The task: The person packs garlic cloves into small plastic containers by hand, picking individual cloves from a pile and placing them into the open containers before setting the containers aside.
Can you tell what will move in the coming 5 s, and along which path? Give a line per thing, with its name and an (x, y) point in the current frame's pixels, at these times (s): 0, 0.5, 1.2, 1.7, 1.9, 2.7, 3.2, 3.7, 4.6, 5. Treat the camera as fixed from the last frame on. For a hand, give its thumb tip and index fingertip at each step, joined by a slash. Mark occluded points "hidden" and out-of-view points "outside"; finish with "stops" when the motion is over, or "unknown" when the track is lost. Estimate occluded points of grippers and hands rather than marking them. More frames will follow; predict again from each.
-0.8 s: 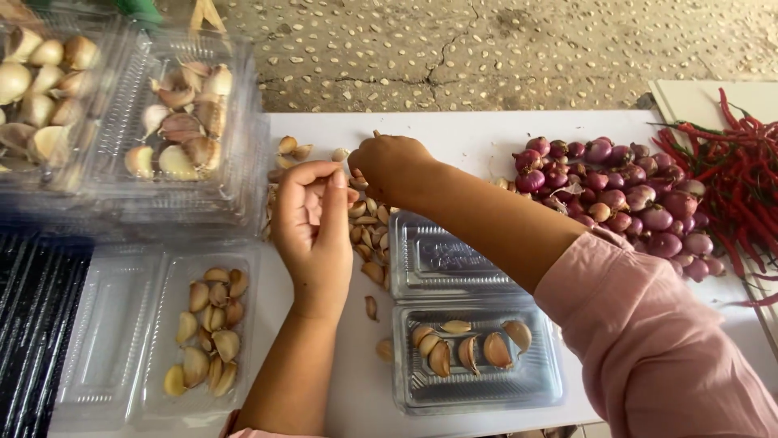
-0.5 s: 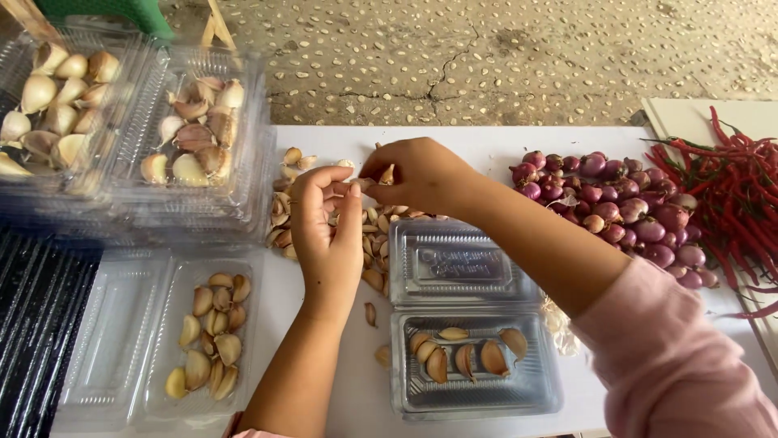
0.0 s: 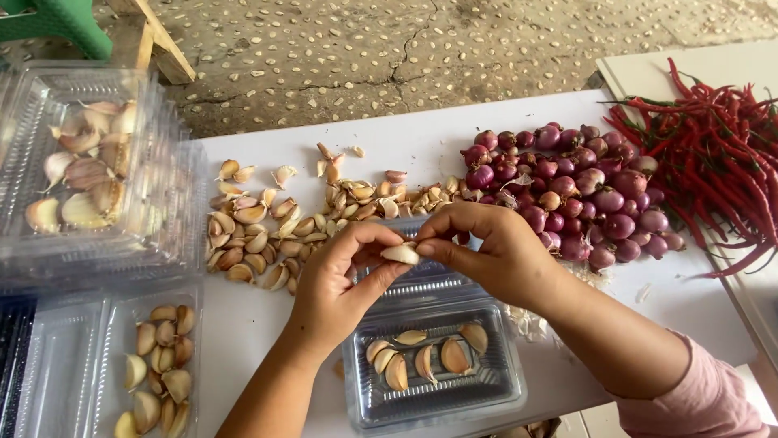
pale garlic clove: (400, 254) (398, 250) (412, 267) (413, 255) (413, 257) (427, 264) (422, 255) (426, 262) (418, 253) (424, 263)
left hand: (406, 265)/(398, 238) (391, 259)/(386, 232) (422, 293)/(413, 258) (403, 268)/(415, 233) (402, 264)/(419, 244) (419, 271)/(424, 254) (410, 265)/(414, 247) (423, 273)/(426, 255) (417, 273)/(417, 240) (433, 281)/(425, 255)
right hand: (421, 251)/(421, 244) (418, 251)/(407, 221) (429, 271)/(419, 261) (463, 229)/(458, 217) (502, 251)/(504, 248) (437, 258)/(432, 256) (448, 261)/(432, 236) (440, 253)/(436, 247) (440, 274)/(434, 244) (442, 257)/(439, 246)

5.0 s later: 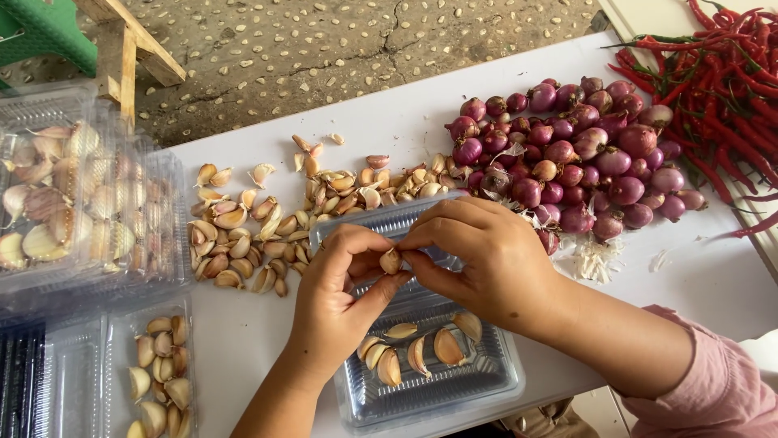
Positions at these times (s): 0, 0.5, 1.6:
right hand: (407, 252)/(403, 242) (404, 256)/(401, 245) (494, 213)/(481, 196)

